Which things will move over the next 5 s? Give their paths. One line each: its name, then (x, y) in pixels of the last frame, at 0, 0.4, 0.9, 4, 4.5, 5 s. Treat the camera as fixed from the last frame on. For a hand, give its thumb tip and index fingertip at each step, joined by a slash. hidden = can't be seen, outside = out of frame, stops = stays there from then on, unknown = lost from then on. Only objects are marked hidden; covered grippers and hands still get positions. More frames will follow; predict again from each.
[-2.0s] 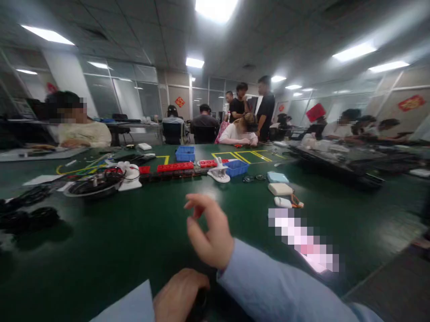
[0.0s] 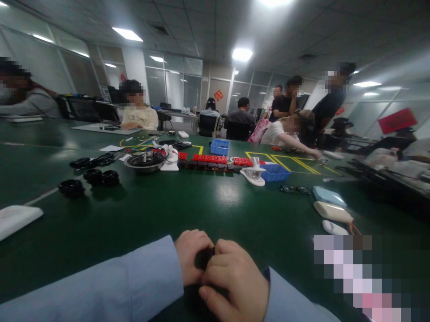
left hand: (209, 271)/(207, 259) (214, 275)/(206, 255) (213, 275)/(212, 252) (207, 270)/(208, 255) (209, 271)/(208, 254) (215, 279)/(207, 252)
right hand: (203, 293)/(207, 296) (209, 263)/(225, 272) (212, 247)/(211, 237) unknown

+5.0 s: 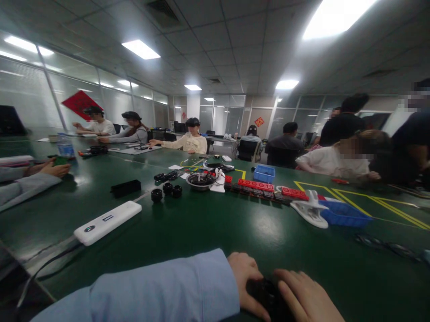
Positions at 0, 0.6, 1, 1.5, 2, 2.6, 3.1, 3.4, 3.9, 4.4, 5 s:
black round plastic part: (265, 293) (260, 292) (259, 288) (258, 288) (258, 288) (255, 289) (253, 289) (257, 290) stops
left hand: outside/(257, 289) outside/(267, 285) (266, 321)/(261, 289) (268, 320)/(260, 288) (266, 318)/(258, 288) (266, 318)/(256, 289) (265, 321)/(255, 294) (264, 318)/(265, 294) (270, 321)/(262, 290) stops
right hand: (279, 281)/(273, 271) (270, 284)/(270, 262) (269, 287)/(264, 279) (268, 292)/(263, 282) (270, 292)/(263, 285) (263, 305)/(254, 288) (266, 301)/(255, 299) (262, 314)/(258, 319) (272, 286)/(279, 306) (271, 288)/(265, 277) (269, 297)/(262, 281)

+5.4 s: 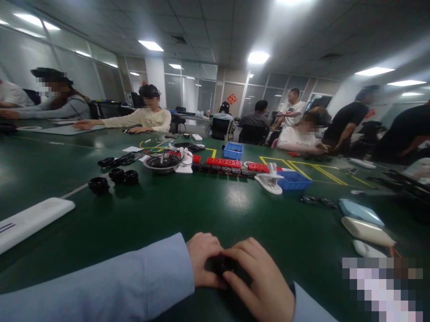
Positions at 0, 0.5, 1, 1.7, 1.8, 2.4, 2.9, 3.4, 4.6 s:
right hand: (229, 271)/(221, 259) (229, 274)/(218, 259) (221, 288)/(212, 275) (223, 291)/(234, 306) (228, 273)/(239, 292) (233, 254)/(228, 251) (229, 268)/(223, 259) (226, 279)/(217, 262) (235, 252)/(231, 242)

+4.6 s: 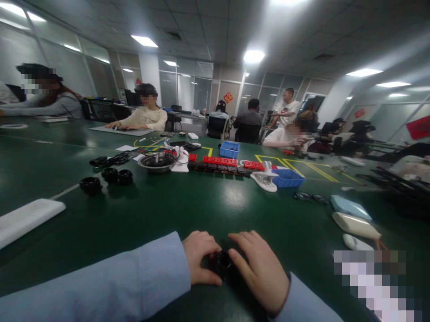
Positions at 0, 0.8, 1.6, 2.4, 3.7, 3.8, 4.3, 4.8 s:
left hand: (221, 288)/(217, 260) (221, 287)/(217, 261) (217, 278)/(219, 264) (222, 284)/(219, 258) (221, 284)/(218, 259) (221, 284)/(218, 259) (222, 282)/(218, 261) (218, 277)/(216, 264)
right hand: (230, 249)/(227, 239) (225, 264)/(218, 256) (214, 288)/(208, 284) (232, 245)/(228, 238) (228, 263)/(220, 256) (228, 263)/(220, 256) (227, 268)/(215, 257) (217, 289)/(205, 280)

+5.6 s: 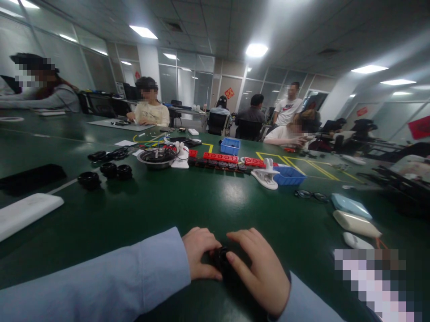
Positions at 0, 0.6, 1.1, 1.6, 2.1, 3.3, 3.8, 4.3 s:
black round plastic part: (218, 258) (216, 257) (217, 256) (215, 256) (208, 258) (218, 257) stops
left hand: (222, 282)/(219, 257) (222, 280)/(217, 257) (217, 270)/(217, 259) (217, 270)/(218, 258) (215, 270)/(213, 264) (218, 271)/(217, 259) (219, 273)/(216, 259) (221, 278)/(218, 257)
right hand: (230, 252)/(226, 240) (225, 261)/(220, 251) (222, 264)/(221, 250) (223, 264)/(221, 249) (214, 288)/(211, 271) (230, 247)/(227, 240) (228, 259)/(219, 248) (228, 260)/(220, 251)

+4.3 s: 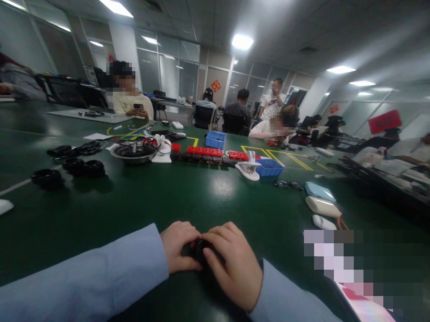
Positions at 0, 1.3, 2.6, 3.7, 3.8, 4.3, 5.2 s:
right hand: (206, 251)/(199, 243) (192, 285)/(188, 280) (204, 255)/(196, 247) (205, 256)/(196, 245) (205, 258)/(195, 246) (192, 284)/(182, 262) (212, 233)/(210, 222)

